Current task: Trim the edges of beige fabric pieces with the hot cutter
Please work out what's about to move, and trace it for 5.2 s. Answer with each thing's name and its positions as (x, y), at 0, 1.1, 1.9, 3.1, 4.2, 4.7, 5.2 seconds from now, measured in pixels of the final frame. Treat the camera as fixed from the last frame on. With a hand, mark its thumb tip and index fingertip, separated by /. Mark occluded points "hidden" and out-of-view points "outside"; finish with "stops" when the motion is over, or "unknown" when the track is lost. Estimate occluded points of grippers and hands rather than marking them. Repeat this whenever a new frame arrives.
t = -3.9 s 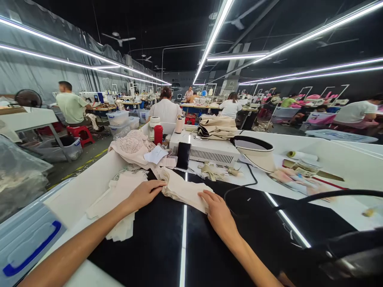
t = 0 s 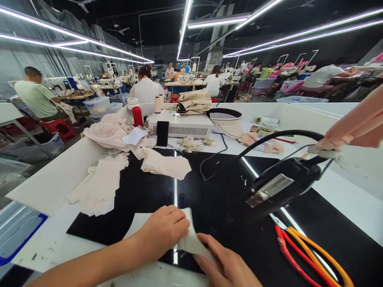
black hot cutter: (278, 187) (255, 182) (259, 185) (256, 185) (254, 186) (250, 189) (284, 200)
beige fabric piece: (165, 233) (162, 247) (162, 248) (159, 250) (158, 250) (157, 250) (153, 232)
left hand: (184, 226)/(183, 232) (194, 237)/(193, 251) (187, 239)/(195, 253) (193, 245)/(200, 245) (194, 243)/(200, 244) (193, 242)/(199, 242) (172, 216)/(180, 216)
right hand: (192, 254)/(189, 246) (210, 179)/(246, 156) (215, 183)/(225, 171) (211, 185)/(225, 163) (206, 184)/(219, 165) (204, 185)/(216, 168) (221, 192)/(249, 169)

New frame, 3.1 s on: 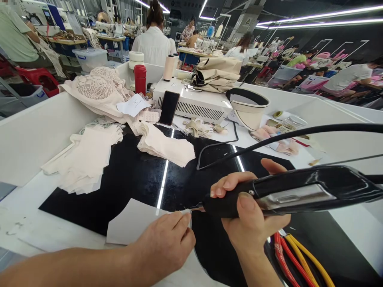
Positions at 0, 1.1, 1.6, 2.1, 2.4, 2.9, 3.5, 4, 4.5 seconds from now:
black hot cutter: (290, 194) (289, 195) (281, 197) (330, 221) (362, 260) (328, 247) (324, 241) (318, 240) (336, 255)
beige fabric piece: (147, 230) (146, 229) (145, 229) (142, 212) (140, 209) (142, 207) stops
left hand: (183, 231)/(189, 230) (184, 229)/(190, 229) (184, 228)/(190, 229) (165, 198)/(173, 200) (183, 217)/(190, 219) (190, 234)/(193, 233) (190, 231)/(192, 234) (191, 231)/(190, 236) (190, 232)/(187, 240)
right hand: (238, 188)/(264, 161) (229, 185)/(255, 163) (226, 186)/(249, 166) (249, 199)/(309, 178) (284, 239)/(343, 213) (275, 235)/(319, 210) (263, 229)/(308, 205) (257, 228)/(302, 203) (268, 237)/(309, 210)

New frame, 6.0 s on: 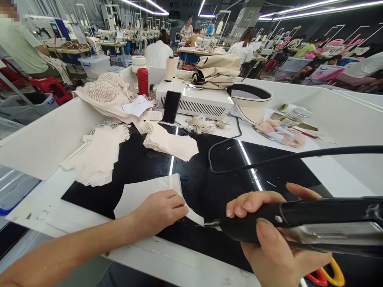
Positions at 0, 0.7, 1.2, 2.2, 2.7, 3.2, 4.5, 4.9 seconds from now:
black hot cutter: (308, 223) (285, 197) (291, 204) (298, 218) (311, 216) (310, 196) (282, 196) (280, 198)
beige fabric piece: (151, 197) (152, 199) (151, 197) (151, 197) (151, 196) (170, 216) (165, 219) (164, 221)
left hand: (178, 207)/(183, 212) (181, 208)/(184, 215) (179, 206)/(182, 213) (177, 205)/(183, 213) (177, 205)/(183, 208) (166, 215)/(173, 222) (178, 224)/(187, 207) (177, 223)/(185, 206)
right hand: (255, 212)/(290, 184) (233, 188)/(267, 168) (244, 191)/(279, 172) (244, 199)/(281, 179) (244, 201)/(279, 179) (254, 186)/(287, 169) (236, 189)/(264, 179) (231, 190)/(260, 182)

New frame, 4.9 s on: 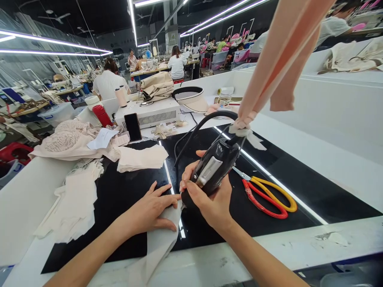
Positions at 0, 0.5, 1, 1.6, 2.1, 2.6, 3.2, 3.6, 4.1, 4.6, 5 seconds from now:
black hot cutter: (211, 169) (209, 170) (209, 168) (207, 175) (209, 182) (215, 178) (214, 180) (221, 192) (199, 175) (182, 158) (182, 158)
beige fabric piece: (163, 238) (161, 239) (160, 239) (160, 238) (160, 239) (161, 238) (157, 228) (159, 234) stops
left hand: (176, 233)/(177, 211) (173, 232)/(179, 207) (175, 233)/(183, 207) (175, 234)/(184, 206) (176, 235)/(185, 204) (164, 221)/(167, 215) (157, 211)/(165, 211) (164, 206)/(168, 208) (162, 210)/(167, 211) stops
right hand: (183, 179)/(197, 164) (181, 179)/(195, 163) (182, 177)/(195, 159) (180, 183)/(192, 162) (178, 191)/(193, 167) (182, 189)/(195, 162) (183, 192)/(193, 164) (191, 197)/(201, 170) (178, 180)/(191, 154) (160, 166)/(173, 147) (160, 167)/(173, 148)

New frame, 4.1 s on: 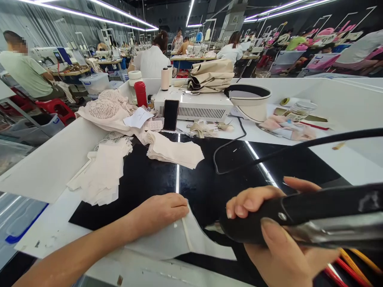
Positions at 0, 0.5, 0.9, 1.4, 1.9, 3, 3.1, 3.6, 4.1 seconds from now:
black hot cutter: (308, 221) (258, 178) (258, 177) (267, 188) (296, 203) (319, 224) (363, 240) hidden hidden
beige fabric piece: (177, 237) (176, 238) (176, 238) (175, 236) (179, 234) (180, 234) (182, 233) (161, 224) (161, 224)
left hand: (182, 212)/(186, 215) (183, 213)/(188, 216) (182, 212)/(188, 216) (183, 213)/(187, 215) (186, 225)/(189, 227) (179, 228)/(191, 228) (182, 230)/(191, 229) (196, 242)/(197, 245) (193, 245)/(200, 243)
right hand: (259, 209)/(285, 180) (219, 176)/(243, 157) (219, 176)/(242, 159) (224, 185)/(247, 165) (235, 194)/(261, 173) (236, 203)/(273, 184) (255, 212)/(292, 189) (269, 236)/(311, 213) (253, 224)/(295, 206)

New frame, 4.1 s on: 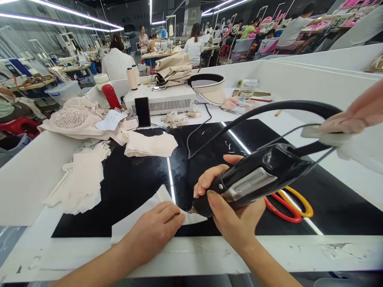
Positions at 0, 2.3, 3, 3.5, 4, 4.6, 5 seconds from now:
black hot cutter: (251, 180) (253, 130) stops
beige fabric piece: (150, 214) (178, 206) (151, 197) (153, 146) stops
left hand: (179, 222)/(185, 219) (179, 194)/(173, 194) (152, 181)/(165, 187) (142, 130)/(135, 144) (138, 140)/(136, 142) (140, 144)/(143, 139) (96, 155)/(98, 157)

